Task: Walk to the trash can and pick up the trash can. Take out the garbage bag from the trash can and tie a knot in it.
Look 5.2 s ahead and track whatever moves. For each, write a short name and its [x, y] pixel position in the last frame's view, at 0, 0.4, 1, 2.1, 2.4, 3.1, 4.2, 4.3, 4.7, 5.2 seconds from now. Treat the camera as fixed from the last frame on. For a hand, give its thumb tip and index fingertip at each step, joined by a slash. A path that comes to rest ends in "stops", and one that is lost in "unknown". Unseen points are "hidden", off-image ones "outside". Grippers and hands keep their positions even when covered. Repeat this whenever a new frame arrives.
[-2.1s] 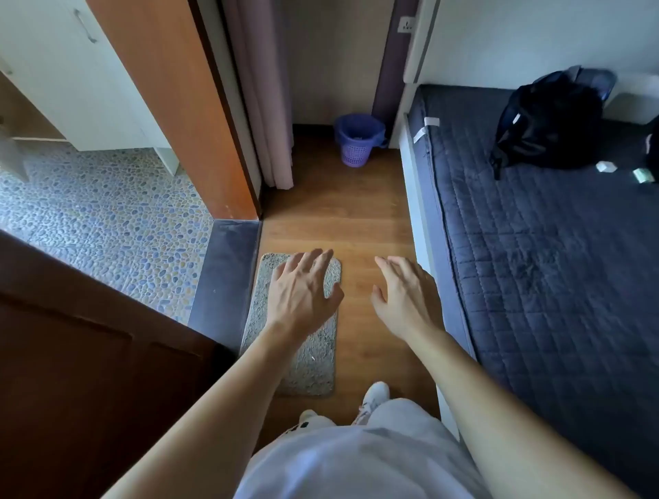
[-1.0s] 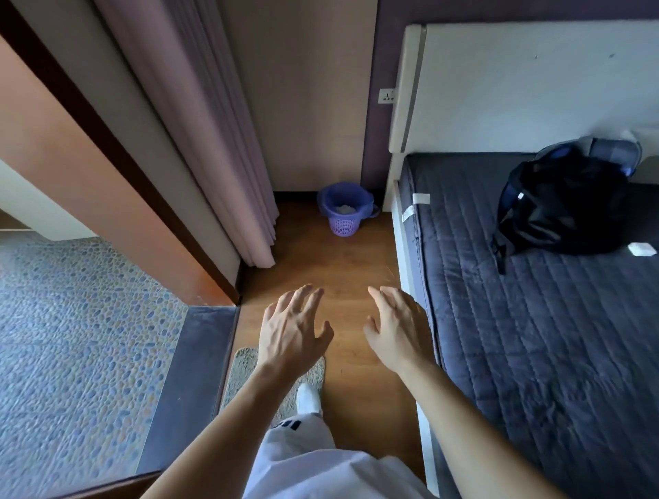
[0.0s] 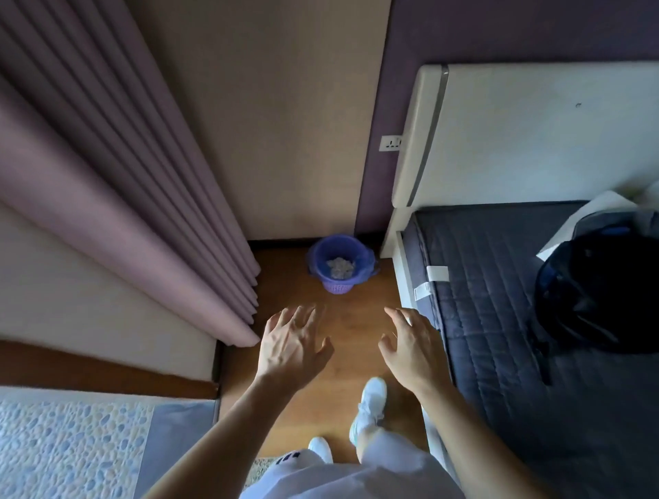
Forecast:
left hand: [328, 345]/[319, 313] [346, 254]/[336, 239] [339, 215]/[329, 207] [317, 268]/[307, 264] [315, 261]/[305, 256] [322, 251]/[321, 253] [314, 246]/[316, 253] [314, 244]/[317, 250] [322, 246]/[325, 249] [317, 239]/[322, 242]
right hand: [385, 345]/[387, 317] [398, 254]/[399, 232] [392, 221]/[394, 202] [367, 264]/[366, 255] [369, 256]/[373, 254] [360, 254]/[361, 255] [373, 245]/[375, 252] [368, 244]/[369, 251] [362, 241]/[360, 245] [369, 239]/[370, 246]

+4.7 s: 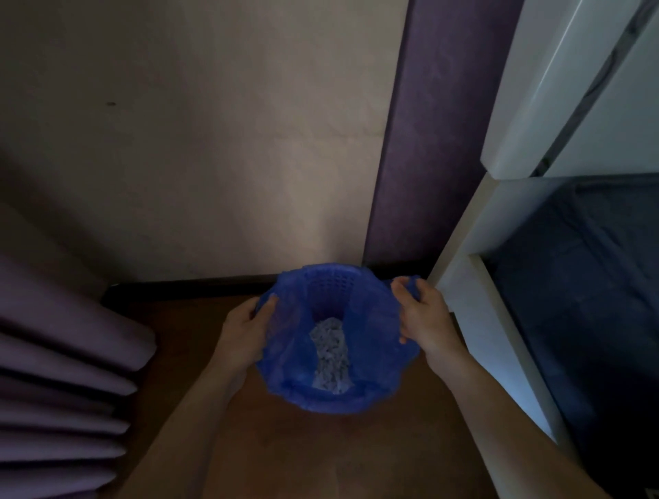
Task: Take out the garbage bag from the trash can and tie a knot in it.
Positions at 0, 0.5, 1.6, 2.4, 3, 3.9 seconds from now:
blue plastic garbage bag: [333, 340] [335, 340] [335, 343] [338, 336] [322, 345] [321, 363]
left hand: [278, 297]/[287, 306] [265, 277]/[278, 286] [288, 342]/[290, 327] [270, 269]/[273, 280] [313, 259]/[329, 245] [328, 301]/[324, 299]
right hand: [395, 282]/[389, 291] [413, 275]/[415, 293] [367, 348]/[373, 324] [402, 258]/[403, 272] [309, 293]/[311, 292] [300, 311]/[298, 309]

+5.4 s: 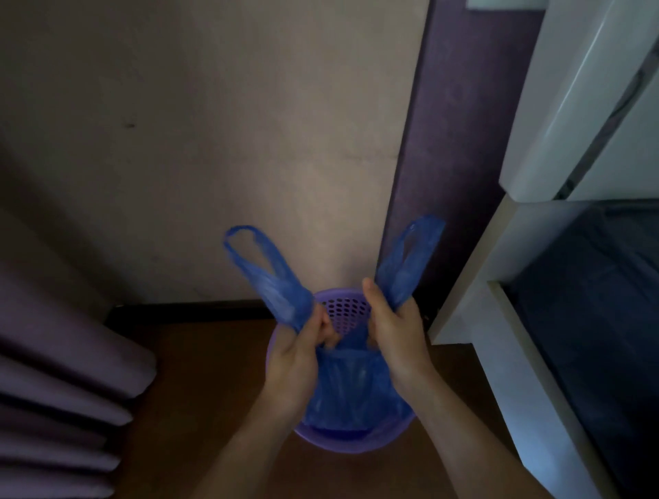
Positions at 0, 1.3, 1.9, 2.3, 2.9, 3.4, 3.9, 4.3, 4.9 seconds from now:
blue plastic garbage bag: [348, 376] [354, 399] [356, 381] [351, 375] [345, 381] [349, 384] [345, 384] [334, 382] [336, 374]
left hand: [318, 304]/[324, 329] [356, 374]/[362, 339] [352, 363]/[360, 339] [350, 344]/[339, 297] [340, 336]/[341, 337] [351, 344]/[358, 339] [336, 329]/[352, 334] [333, 320]/[342, 335] [317, 318]/[347, 321]
right hand: [368, 282]/[366, 301] [358, 380]/[349, 342] [339, 332]/[352, 347] [349, 312]/[346, 318] [341, 353]/[341, 324] [360, 330]/[349, 306] [338, 361]/[343, 332] [337, 340]/[345, 341] [325, 356]/[326, 330]

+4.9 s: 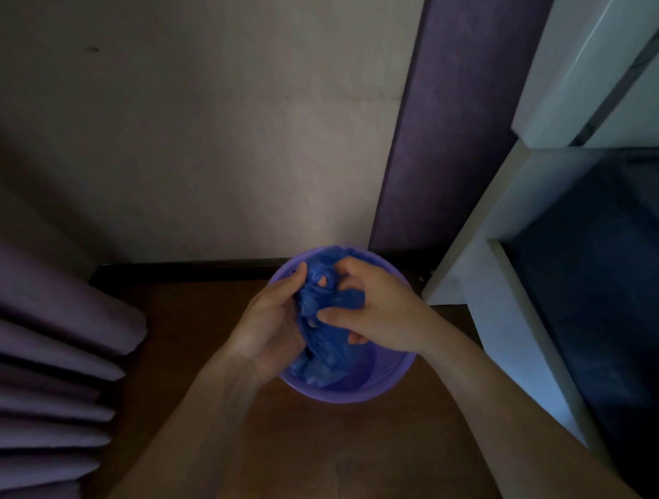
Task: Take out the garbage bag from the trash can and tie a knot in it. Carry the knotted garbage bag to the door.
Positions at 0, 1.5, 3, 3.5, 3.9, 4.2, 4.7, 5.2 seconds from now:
left hand: [310, 270]/[342, 275] [274, 332]/[272, 334] [314, 232]/[315, 259] outside unknown
right hand: [318, 309]/[319, 283] [399, 297]/[400, 300] [355, 231]/[349, 249] unknown

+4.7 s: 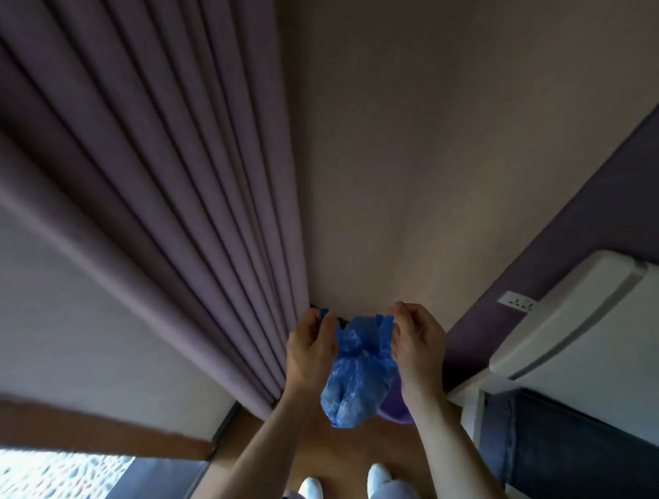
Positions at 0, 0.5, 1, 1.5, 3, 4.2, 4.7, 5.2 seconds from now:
blue plastic garbage bag: [358, 370] [305, 391] outside hidden hidden hidden hidden hidden
left hand: [333, 315]/[333, 333] [246, 377]/[259, 395] outside unknown
right hand: [397, 307]/[387, 319] [293, 317]/[291, 333] outside unknown

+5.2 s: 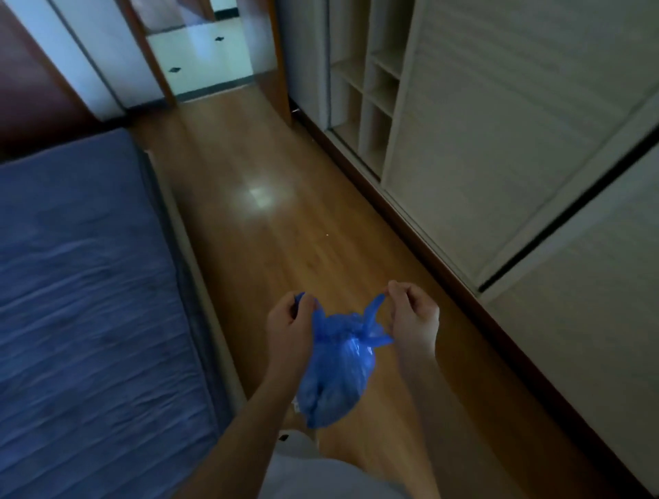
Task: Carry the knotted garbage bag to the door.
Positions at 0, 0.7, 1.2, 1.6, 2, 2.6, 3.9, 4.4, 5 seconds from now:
blue plastic garbage bag: [337, 365] [225, 176] [222, 140] [211, 81] [200, 76] [147, 35] [136, 3] outside outside
left hand: [311, 300]/[312, 321] [204, 168]/[206, 177] [196, 117]/[201, 125] [189, 79]/[196, 87] [171, 60]/[178, 63] [128, 30]/[135, 34] outside outside outside
right hand: [391, 285]/[382, 301] [258, 147]/[250, 154] [230, 99]/[227, 105] [218, 58]/[215, 61] [203, 47]/[200, 49] [167, 21]/[163, 24] outside outside outside

